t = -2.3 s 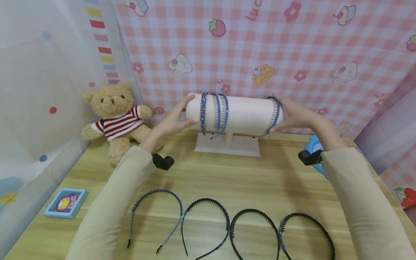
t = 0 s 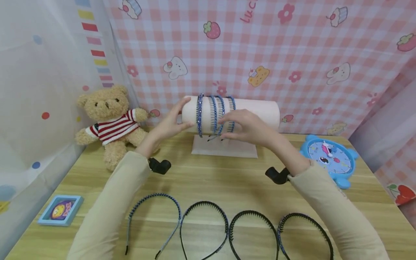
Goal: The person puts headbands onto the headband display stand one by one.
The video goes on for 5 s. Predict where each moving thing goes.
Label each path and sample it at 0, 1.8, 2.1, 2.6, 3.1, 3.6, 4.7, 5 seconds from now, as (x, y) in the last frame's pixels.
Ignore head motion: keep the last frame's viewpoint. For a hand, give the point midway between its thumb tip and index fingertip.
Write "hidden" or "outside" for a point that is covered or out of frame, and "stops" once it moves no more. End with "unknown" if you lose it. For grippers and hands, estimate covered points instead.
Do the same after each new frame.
black headband with blue beads: (300, 214) hidden (274, 169) (291, 169) (291, 160) (287, 159) (284, 130) (282, 125)

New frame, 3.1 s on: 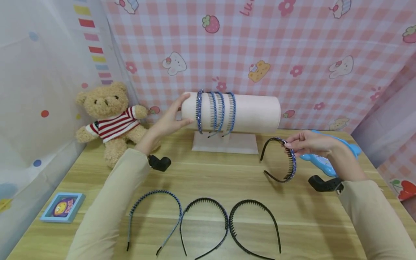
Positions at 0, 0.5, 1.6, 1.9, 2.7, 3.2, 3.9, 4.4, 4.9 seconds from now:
black headband with blue beads: (292, 157) (289, 156) (285, 126) (283, 121) (277, 116) (277, 115) (275, 114) (267, 114) (254, 113)
right hand: (281, 146) (281, 143) (279, 116) (278, 110) (276, 102) (271, 108) (269, 110) (261, 109) (249, 108)

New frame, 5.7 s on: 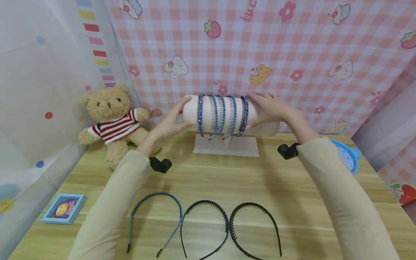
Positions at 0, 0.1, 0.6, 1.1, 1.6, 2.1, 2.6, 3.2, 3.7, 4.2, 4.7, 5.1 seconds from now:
black toothed headband: (250, 204) (250, 204) (250, 204) (250, 204) (250, 204) (250, 204) (250, 204) (249, 196) (261, 180) (282, 148) (295, 133) (288, 121)
right hand: (243, 110) (245, 109) (236, 111) (243, 110) (232, 111) (238, 121) (244, 193) (245, 194) (261, 180) (283, 153) (289, 132) (283, 120)

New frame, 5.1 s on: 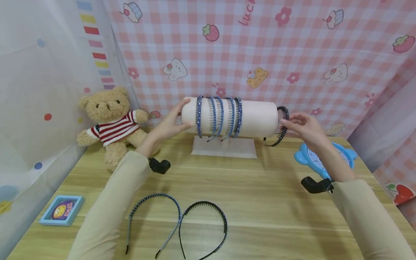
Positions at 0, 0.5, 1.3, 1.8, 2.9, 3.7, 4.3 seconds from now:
black toothed headband: (285, 123) (276, 119) (275, 120) (277, 118) (271, 117) (268, 118) (253, 117)
right hand: (280, 121) (272, 116) (272, 112) (273, 110) (266, 109) (262, 114) (247, 114)

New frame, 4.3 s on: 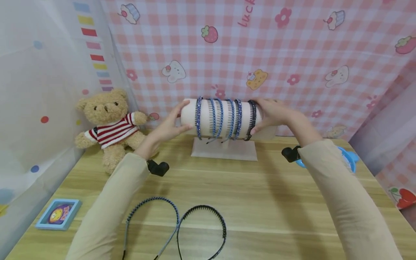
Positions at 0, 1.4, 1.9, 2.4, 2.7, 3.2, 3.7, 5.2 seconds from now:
black headband with blue beads: (202, 207) (202, 207) (202, 208) (213, 195) (230, 178) (261, 166) (285, 156) (277, 121)
right hand: (247, 116) (209, 183) (205, 207) (215, 198) (231, 185) (255, 168) (278, 148) (272, 119)

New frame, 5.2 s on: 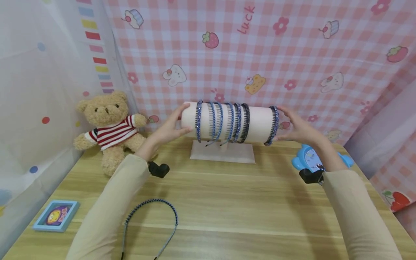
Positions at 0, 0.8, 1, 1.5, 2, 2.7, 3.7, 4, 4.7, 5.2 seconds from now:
black headband with blue beads: (275, 124) (263, 123) (260, 123) (255, 123) stops
blue beaded toothed headband: (153, 200) (153, 200) (153, 200) (153, 200) (153, 200) (153, 200) (166, 201) (181, 192) (253, 162) (285, 147)
right hand: (270, 123) (260, 118) (256, 117) (251, 117) (249, 116) (177, 187) (178, 200) (193, 194) (254, 169) (279, 151)

